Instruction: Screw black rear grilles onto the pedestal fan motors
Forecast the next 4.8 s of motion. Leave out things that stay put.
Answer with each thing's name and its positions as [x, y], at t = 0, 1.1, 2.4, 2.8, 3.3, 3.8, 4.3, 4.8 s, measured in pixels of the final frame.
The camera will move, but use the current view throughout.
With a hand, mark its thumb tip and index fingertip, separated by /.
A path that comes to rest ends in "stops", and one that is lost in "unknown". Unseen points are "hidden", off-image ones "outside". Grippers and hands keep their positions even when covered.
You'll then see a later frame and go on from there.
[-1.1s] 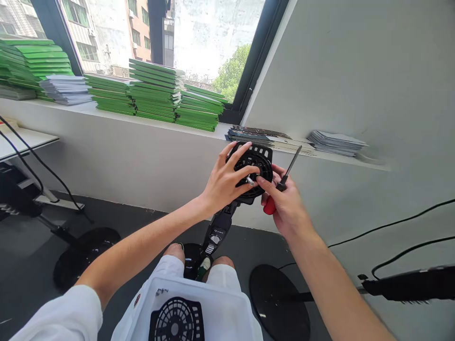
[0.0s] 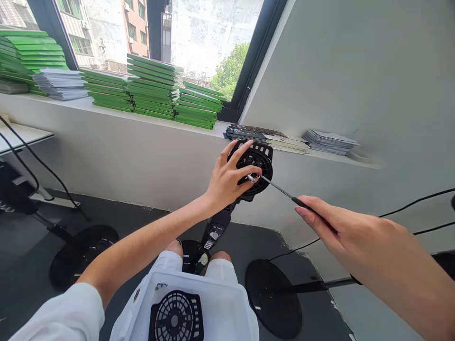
red-handled screwdriver: [302, 204] hidden [300, 199] [302, 199] [300, 182] [301, 188] [289, 184] [291, 183]

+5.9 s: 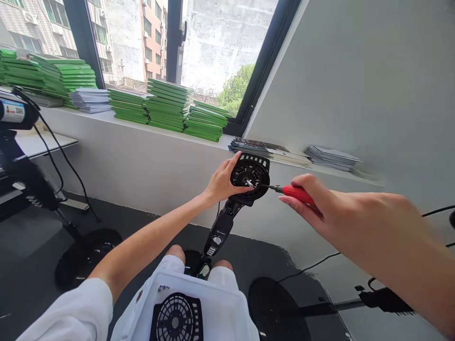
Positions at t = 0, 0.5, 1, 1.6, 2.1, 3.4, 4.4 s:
right hand: [292, 193]/[310, 196] [291, 194]/[311, 195] [300, 191]/[314, 189] [294, 198]/[310, 190] [293, 202]/[303, 187] [296, 200]/[312, 192] [297, 197]/[323, 202]

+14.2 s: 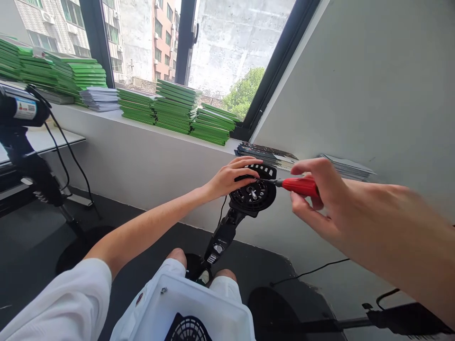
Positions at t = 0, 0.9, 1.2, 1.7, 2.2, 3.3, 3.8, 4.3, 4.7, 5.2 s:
red-handled screwdriver: [290, 185] [286, 177] [286, 176] [288, 178] [294, 171] [293, 179] [291, 178] [290, 173] [294, 178] [288, 173]
left hand: [255, 179]/[259, 179] [259, 167]/[260, 161] [257, 166]/[258, 163] [262, 167]/[265, 164] stops
right hand: [297, 186]/[309, 180] [281, 177]/[294, 169] [285, 178]/[303, 171] [283, 180]/[291, 167] [290, 171]/[323, 176] [285, 180]/[311, 178] [289, 179]/[310, 173] [288, 172]/[321, 178] [286, 175]/[313, 182] [291, 169]/[319, 182]

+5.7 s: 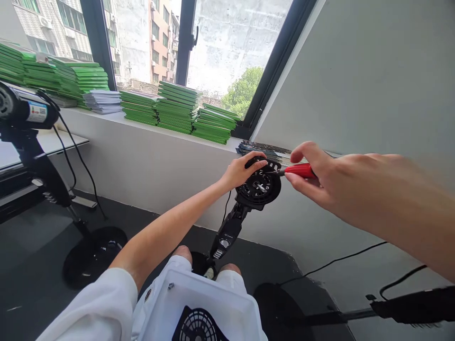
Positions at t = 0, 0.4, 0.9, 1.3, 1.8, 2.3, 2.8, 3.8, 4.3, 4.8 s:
red-handled screwdriver: [292, 170] [294, 169] [294, 170] [294, 171] [294, 169] [293, 167] [293, 170] [299, 173] [292, 183] [295, 185]
right hand: [290, 170]/[313, 170] [291, 168]/[316, 173] [299, 170]/[320, 171] [291, 175]/[303, 166] [291, 168]/[315, 171] [292, 168]/[317, 169] [290, 173]/[303, 160] [300, 177]/[307, 164] [298, 185]/[298, 190] [300, 185]/[304, 187]

